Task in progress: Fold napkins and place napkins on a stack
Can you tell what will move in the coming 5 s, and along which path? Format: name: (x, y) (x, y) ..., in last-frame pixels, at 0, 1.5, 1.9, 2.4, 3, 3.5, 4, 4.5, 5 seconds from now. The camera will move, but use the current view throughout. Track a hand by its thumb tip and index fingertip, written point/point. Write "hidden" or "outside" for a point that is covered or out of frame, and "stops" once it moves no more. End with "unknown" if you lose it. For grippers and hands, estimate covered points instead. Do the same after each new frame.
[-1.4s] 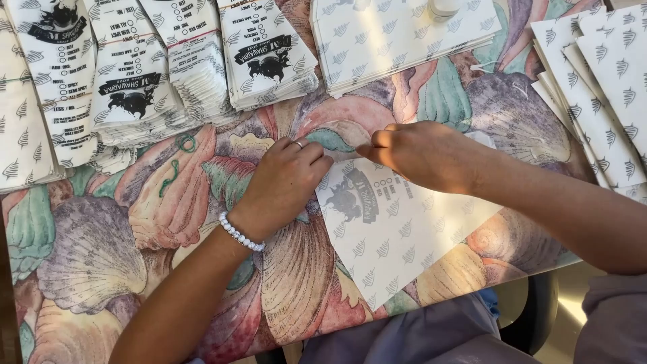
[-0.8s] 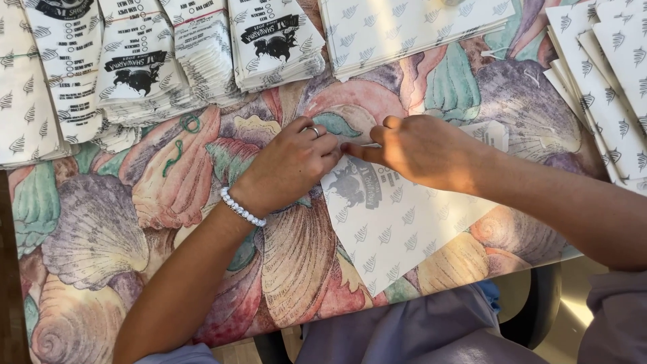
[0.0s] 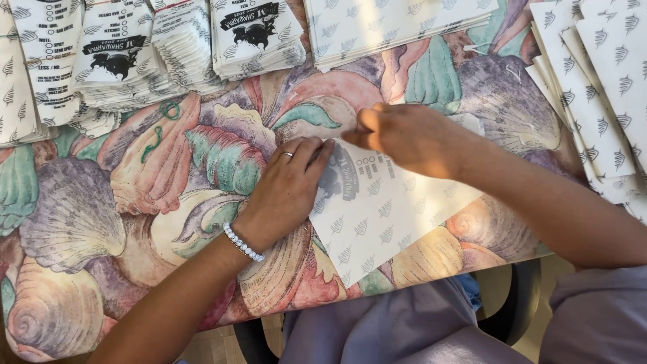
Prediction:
white leaf-print paper wrapper: (389, 197) (395, 194) (395, 192) (394, 188) (394, 186) (398, 187) (402, 186) (403, 186) (396, 182)
left hand: (316, 169)/(333, 144) (317, 154)/(329, 143) (325, 149)/(332, 140) (324, 157)/(345, 128) (327, 162)/(355, 129) (333, 162)/(359, 132) (347, 163)/(365, 133) (333, 160)/(358, 131) (359, 168)/(360, 128)
right hand: (377, 138)/(367, 141) (451, 132)/(436, 130) (461, 128)/(435, 127) (474, 134)/(434, 125) (465, 139)/(422, 131) (463, 144)/(412, 130) (464, 144)/(421, 127) (476, 135)/(471, 132) (514, 124)/(497, 114)

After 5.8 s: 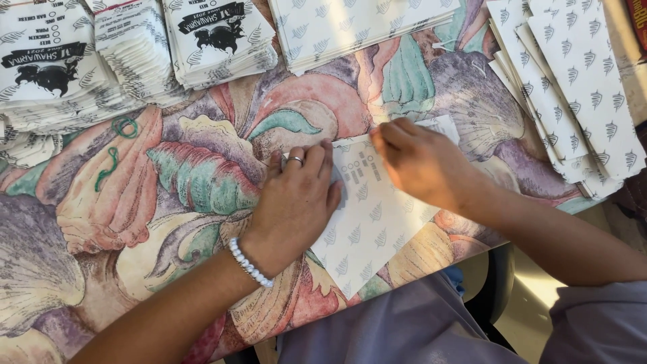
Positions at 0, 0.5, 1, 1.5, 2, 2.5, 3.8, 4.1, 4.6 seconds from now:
white leaf-print paper wrapper: (376, 194) (374, 193) (376, 197) (389, 178) (361, 40) (411, 131) (411, 156) (417, 162) (409, 164)
left hand: (341, 183)/(327, 140) (338, 180)/(324, 139) (338, 182)/(330, 146) (377, 143)/(370, 126) (312, 95)/(302, 93) (198, 192)/(256, 119) (322, 191)/(328, 182) (326, 215)/(330, 209) (328, 214)/(328, 211)
right hand: (373, 144)/(382, 150) (416, 140)/(401, 127) (419, 144)/(415, 143) (471, 102)/(491, 95) (418, 85)/(428, 17) (480, 77)/(459, 48) (348, 239)/(342, 215) (350, 243)/(347, 218) (371, 210)/(356, 204)

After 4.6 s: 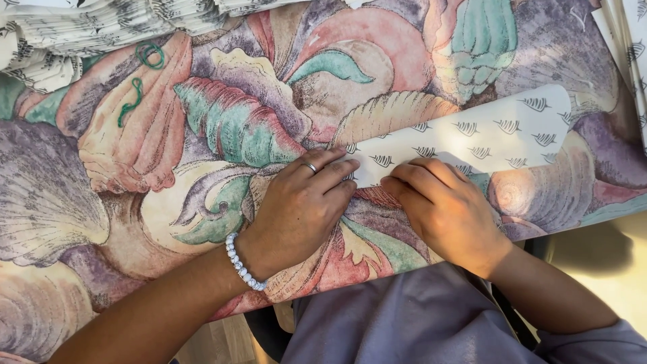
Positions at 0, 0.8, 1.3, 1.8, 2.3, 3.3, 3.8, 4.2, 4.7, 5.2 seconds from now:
white leaf-print paper wrapper: (455, 140) (449, 137) (448, 137) (445, 137) (444, 142) (439, 139) (438, 138) (430, 140) (427, 144) (426, 146)
left hand: (353, 188)/(353, 184) (348, 203)/(366, 180) (350, 203)/(365, 179) (348, 202)/(365, 180) (346, 199)/(367, 182) (338, 194)/(360, 173) (328, 195)/(356, 177) (324, 199)/(353, 181) stops
right hand: (401, 188)/(385, 179) (444, 176)/(429, 171) (427, 176)/(421, 170) (434, 177)/(423, 175) (476, 173)/(470, 171) (483, 170)/(473, 164) (473, 161)/(472, 168) (435, 179)/(419, 170) (474, 166)/(463, 166) (416, 185)/(405, 150)

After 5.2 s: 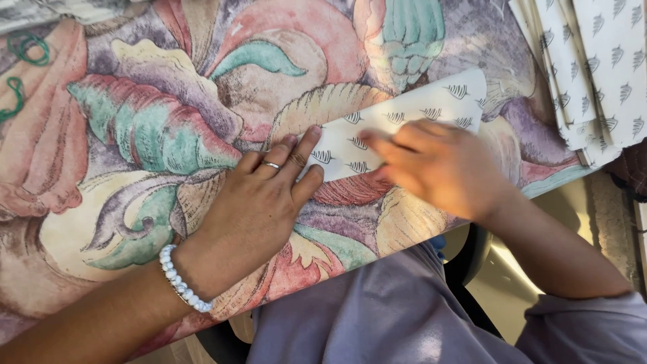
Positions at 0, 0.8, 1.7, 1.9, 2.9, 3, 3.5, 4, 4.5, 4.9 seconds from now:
white leaf-print paper wrapper: (382, 131) (395, 127) (396, 136) (399, 138) (392, 140) (392, 139) (384, 146) (377, 147) (385, 153) (367, 146)
left hand: (288, 191)/(311, 174) (280, 197)/(352, 165) (311, 185)/(342, 179) (306, 188)/(343, 182) (320, 197)/(361, 160) (320, 197)/(360, 159) (332, 196)/(369, 170) (310, 192)/(325, 147) (277, 204)/(280, 168) (294, 154)/(271, 138)
right hand: (376, 172)/(363, 137) (456, 77)/(448, 86) (447, 161)/(445, 153) (446, 164)/(446, 157) (412, 129)/(397, 92) (429, 112)/(419, 84) (373, 169)/(366, 135) (352, 155)/(340, 115) (422, 105)/(411, 89) (400, 91)/(408, 95)

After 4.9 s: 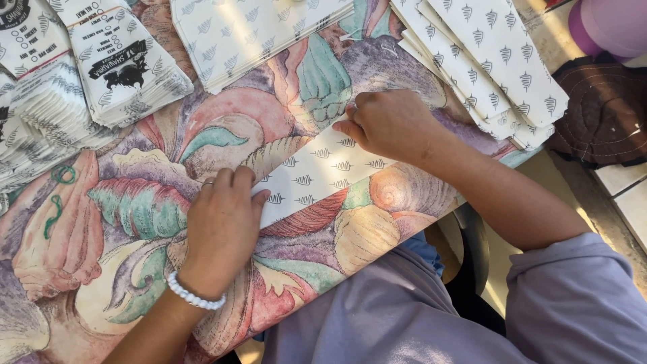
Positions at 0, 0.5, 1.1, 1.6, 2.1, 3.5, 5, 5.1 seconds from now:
white leaf-print paper wrapper: (313, 170) (302, 186) (329, 128) (368, 170) hidden (481, 55) stops
white leaf-print paper wrapper: (255, 30) (255, 30) (255, 30) (255, 30) (255, 30) (234, 4) (236, 2) (243, 4)
left hand: (268, 191)/(250, 184) (259, 197)/(249, 201) (302, 147)/(288, 151) (310, 177)/(298, 192) (262, 115)/(255, 91) (239, 79)/(234, 79) (234, 87)/(230, 76) (233, 83)/(232, 76)
right hand: (342, 122)/(355, 123) (302, 178)/(324, 168) (340, 167)/(351, 104) (421, 163)/(442, 172) unknown

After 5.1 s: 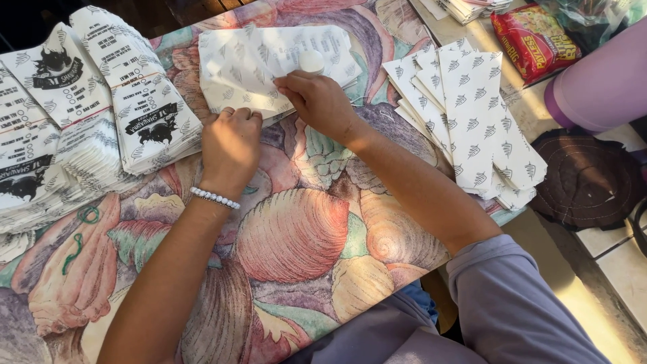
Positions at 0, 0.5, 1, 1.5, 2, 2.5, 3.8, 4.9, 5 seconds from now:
white leaf-print paper wrapper: (271, 66) (275, 63) (278, 66) (282, 74) (208, 99) (227, 134) (231, 130) (241, 125) (235, 127)
left hand: (254, 127)/(254, 121) (263, 109)/(263, 105) (209, 66)/(224, 72) (252, 64)/(245, 63) (161, 129)/(153, 109) (172, 163)/(164, 147) (152, 160)/(156, 174) (167, 165)/(173, 159) (165, 165)/(173, 166)
right hand: (282, 87)/(277, 90) (279, 100)/(274, 101) (290, 65)/(296, 28) (307, 78)/(312, 56) (311, 90)/(327, 11) (306, 121)/(308, 77) (316, 118)/(324, 69) (325, 119)/(325, 76) (330, 100)/(335, 54)

